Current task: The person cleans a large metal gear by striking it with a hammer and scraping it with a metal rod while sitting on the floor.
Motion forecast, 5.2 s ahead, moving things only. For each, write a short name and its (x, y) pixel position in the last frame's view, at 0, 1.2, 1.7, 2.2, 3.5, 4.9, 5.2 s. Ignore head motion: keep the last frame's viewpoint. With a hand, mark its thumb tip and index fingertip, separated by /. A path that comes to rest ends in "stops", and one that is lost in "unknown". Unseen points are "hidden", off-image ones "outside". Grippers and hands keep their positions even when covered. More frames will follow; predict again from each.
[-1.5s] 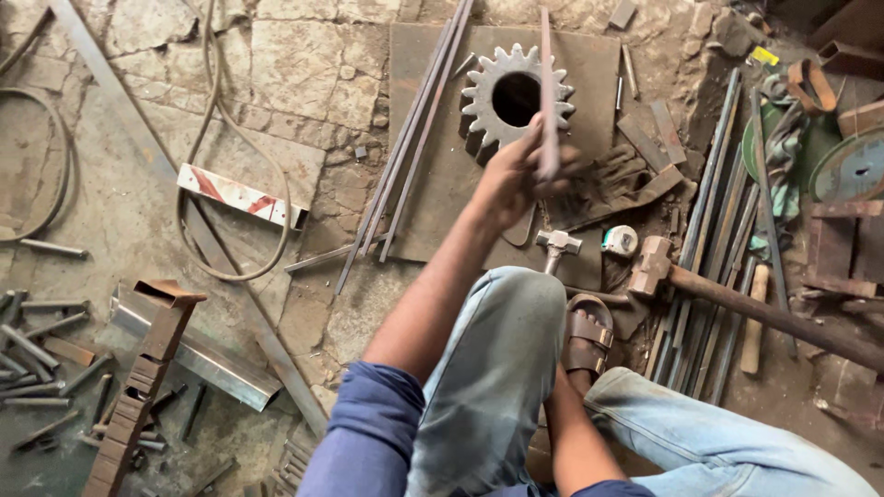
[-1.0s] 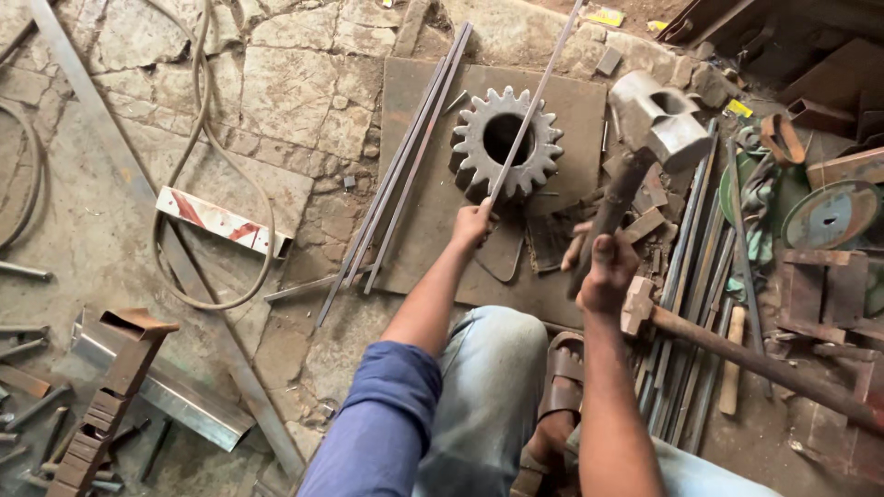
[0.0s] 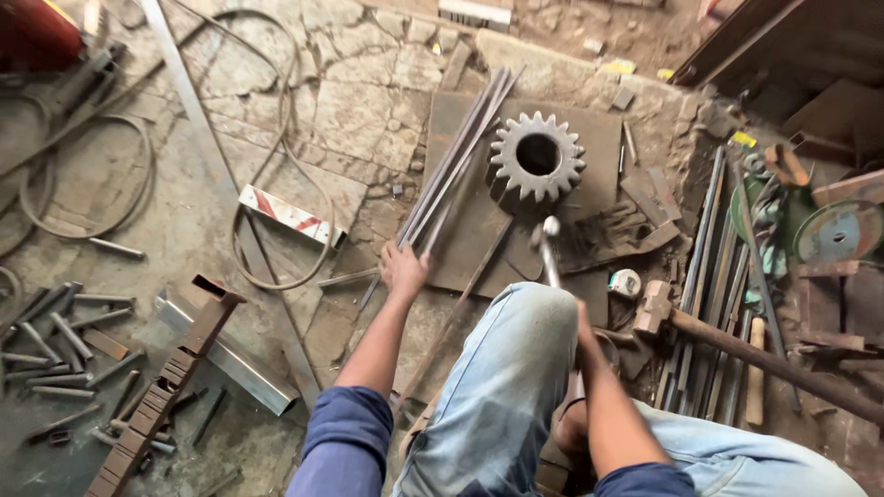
small steel hammer: (550, 260) (560, 299) (565, 296) (578, 305) (590, 288) (605, 269) (665, 166)
long rusty metal rod: hidden hidden (465, 244) (462, 267) (644, 124) (553, 155) (506, 194)
left hand: (430, 253)/(410, 246) (420, 342)/(417, 342) (394, 312)/(392, 305) (448, 280)/(437, 278) (629, 163)/(653, 164) (491, 219)/(481, 223) (435, 263)/(431, 263)
right hand: (554, 299)/(555, 311) (557, 328)/(567, 300) (576, 316)/(580, 297) (588, 331)/(584, 314) (614, 316)/(608, 307) (605, 304)/(595, 301) (631, 222)/(627, 220)

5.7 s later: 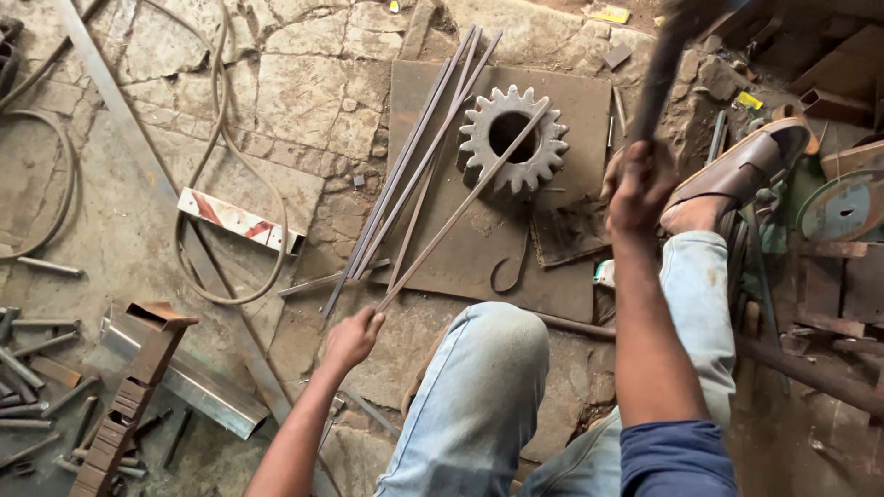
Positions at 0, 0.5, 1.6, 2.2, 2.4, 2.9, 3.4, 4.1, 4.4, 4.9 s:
small steel hammer: (660, 76) (601, 96) (553, 228) (542, 246) (552, 249) (551, 261) (551, 266) (566, 200) (575, 127) (542, 208)
long rusty metal rod: (460, 211) (461, 218) (550, 119) (561, 100) (576, 111) (566, 105) (559, 99) (482, 156) (478, 165) (501, 152)
left hand: (381, 316)/(375, 315) (389, 321)/(384, 348) (552, 160)/(570, 171) (576, 154)/(607, 141) (575, 160)/(613, 154) (568, 150)/(601, 153) (562, 140)/(597, 147) (447, 228)/(440, 237) (437, 242)/(428, 243) (492, 202)/(491, 217)
right hand: (636, 145)/(624, 152) (590, 140)/(581, 155) (558, 253)/(563, 244) (547, 252)/(552, 244) (548, 260)/(558, 251) (543, 261)/(552, 251) (543, 264)/(542, 267) (573, 246)/(560, 270) (565, 193)/(554, 201) (544, 241)/(547, 255)

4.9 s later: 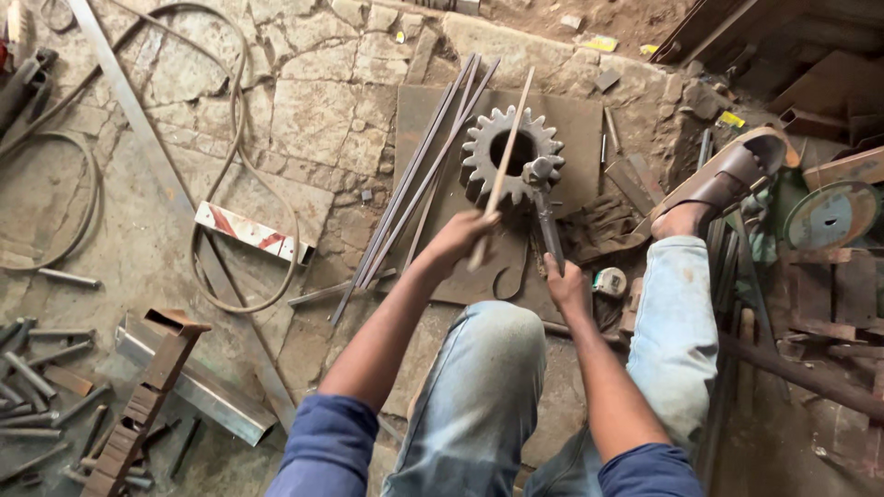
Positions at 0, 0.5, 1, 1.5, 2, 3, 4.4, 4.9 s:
small steel hammer: (546, 221) (560, 256) (557, 262) (544, 237) (578, 156) (556, 216) (618, 82) (587, 159)
long rusty metal rod: (504, 166) (558, 113) (557, 118) (478, 181) (474, 216) (538, 107) (465, 237) (469, 212)
left hand: (496, 214)/(495, 229) (563, 148)/(587, 156) (555, 153)/(582, 168) (470, 228)/(472, 241) (420, 318)/(421, 337) (484, 205)/(484, 207) (428, 292)/(426, 314) (423, 286)/(426, 311)
right hand: (548, 253)/(552, 267) (553, 265)/(561, 273) (551, 271)/(554, 283) (554, 272)/(549, 292) (571, 207)/(558, 219) (562, 243)/(560, 269) (605, 139)/(587, 166) (581, 194)/(584, 214)

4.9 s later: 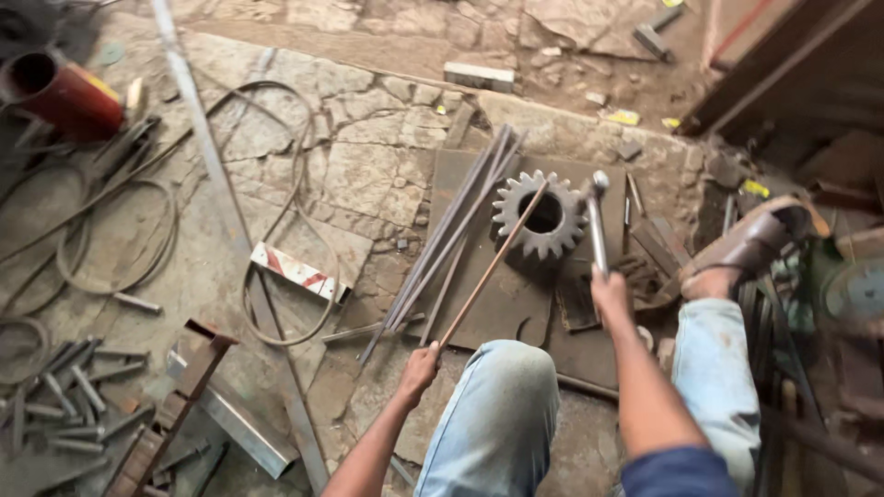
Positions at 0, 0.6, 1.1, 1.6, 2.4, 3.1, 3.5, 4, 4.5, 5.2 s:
small steel hammer: (597, 232) (646, 304) (729, 301) outside outside (592, 397) (576, 399) (576, 386) (578, 374) (645, 248)
long rusty metal rod: (486, 273) (490, 98) (612, 77) (627, 88) (617, 81) (562, 193) (584, 188) (587, 163) (584, 159) (514, 246)
left hand: (439, 340)/(440, 367) (494, 135)/(510, 154) (623, 49)/(637, 73) (646, 74)/(649, 94) (637, 73)/(644, 88) (571, 210)/(580, 194) (580, 216)/(598, 207) (587, 191)/(616, 208) (591, 174)/(606, 212) (467, 315)/(470, 337)
right hand: (591, 263)/(596, 283) (634, 368)/(611, 368) (724, 311)/(708, 316) outside outside (591, 362)/(582, 384) (568, 372)/(566, 389) (579, 386)/(560, 391) (581, 411)/(545, 408) (626, 303)/(613, 303)

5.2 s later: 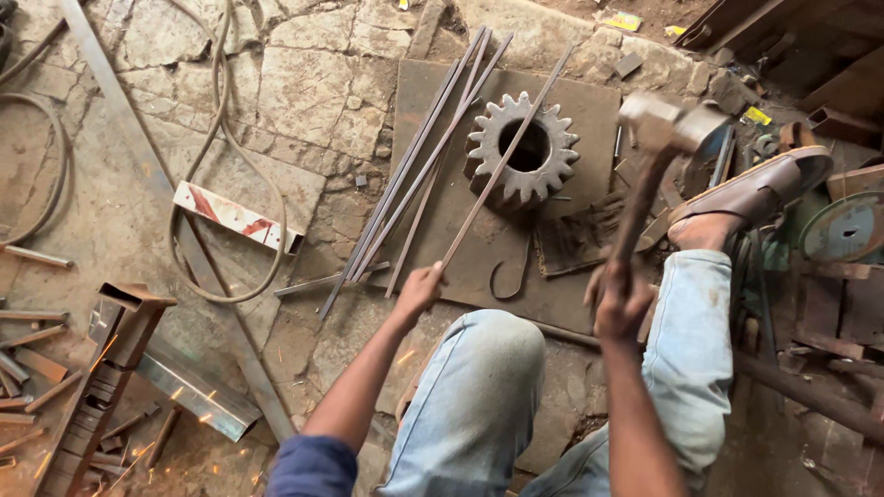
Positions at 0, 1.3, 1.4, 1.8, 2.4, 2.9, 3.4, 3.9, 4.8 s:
small steel hammer: (642, 200) (577, 211) (585, 236) (557, 302) (551, 288) (575, 313) stops
long rusty metal rod: (490, 184) (425, 191) (410, 195) (392, 218) stops
short metal rods: hidden hidden hidden hidden (581, 329) (581, 329) (581, 329) (581, 329) (553, 329)
left hand: (440, 262)/(444, 284) (399, 293)/(387, 311) (399, 269)/(374, 270) (405, 260)/(398, 247) (403, 329)/(379, 315) (472, 449)/(419, 453) (457, 481)/(434, 471) (583, 373)/(553, 362) (550, 366)/(527, 332)
right hand: (614, 263)/(599, 259) (574, 251)/(574, 258) (582, 279)/(578, 289) (546, 320)/(559, 312) (542, 315)/(543, 299) (555, 410)/(549, 414) (544, 472)/(551, 474) (499, 335)/(522, 299) (505, 346)/(520, 308)

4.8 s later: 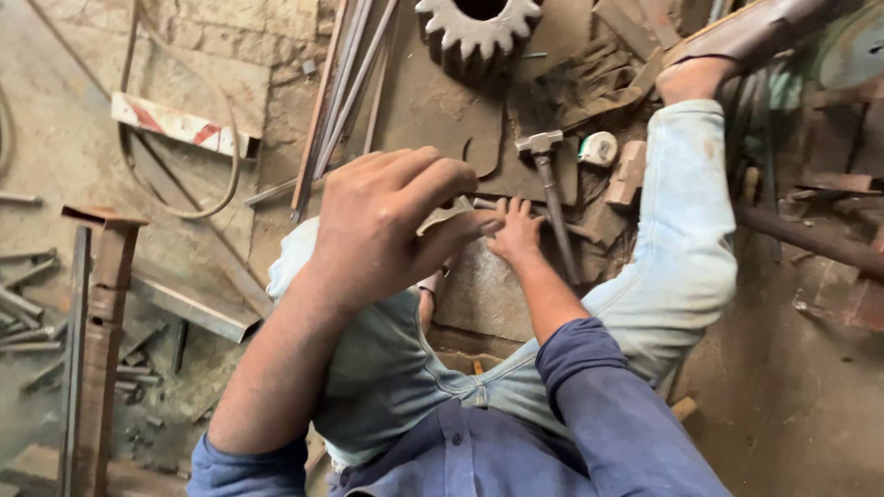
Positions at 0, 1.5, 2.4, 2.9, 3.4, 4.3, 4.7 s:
small steel hammer: (552, 200) (552, 200) hidden hidden (495, 170) (531, 175) (534, 177)
long dark metal rod: hidden hidden (216, 476) (216, 476) (227, 472) (248, 465) (338, 314)
short metal rods: (539, 218) (875, 296) hidden hidden hidden hidden hidden
left hand: (499, 226)/(469, 190) (394, 183)/(391, 181) (359, 247)/(360, 249) (231, 383)/(224, 380) (280, 416)/(268, 404) (297, 384)/(280, 369) (405, 230)/(395, 216)
right hand: (492, 243)/(504, 202) (857, 298)/outside (516, 181)/(518, 159) (460, 231)/(463, 207) (529, 220)/(527, 211) (554, 233)/(556, 214) (553, 235)/(554, 218)

